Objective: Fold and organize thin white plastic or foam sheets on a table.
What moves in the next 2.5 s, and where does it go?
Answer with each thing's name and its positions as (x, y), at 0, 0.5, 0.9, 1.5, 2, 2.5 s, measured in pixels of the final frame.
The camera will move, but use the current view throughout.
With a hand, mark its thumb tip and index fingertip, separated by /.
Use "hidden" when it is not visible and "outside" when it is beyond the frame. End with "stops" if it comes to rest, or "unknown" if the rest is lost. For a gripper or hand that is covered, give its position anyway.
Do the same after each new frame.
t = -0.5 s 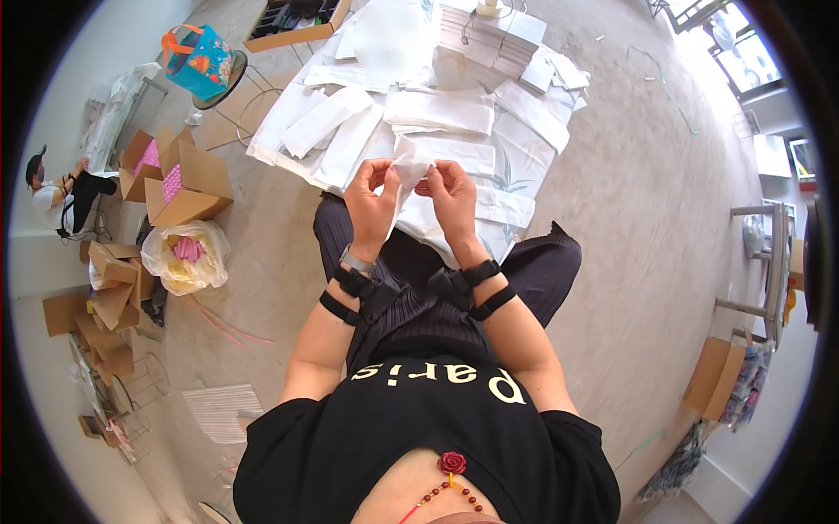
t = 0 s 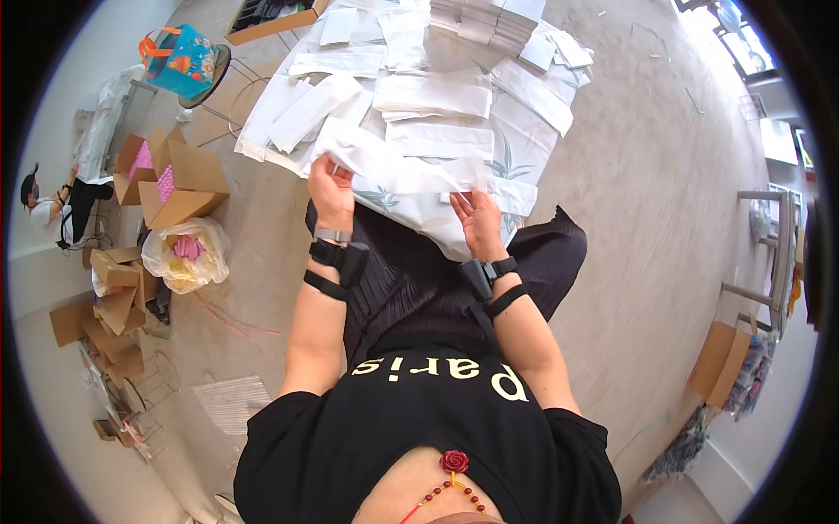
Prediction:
long thin white sheet strip: (397, 170) (399, 182) (393, 178) (395, 178) (402, 181) (409, 184)
left hand: (323, 154)/(329, 150) (311, 162)/(306, 153) (301, 157)/(298, 147) (294, 163)/(292, 156) (303, 166)/(289, 167) (480, 198)/(488, 184)
right hand: (474, 188)/(470, 189) (483, 201)/(482, 207) (483, 200)/(477, 210) (482, 201)/(475, 209) (494, 203)/(496, 211) (525, 201)/(526, 204)

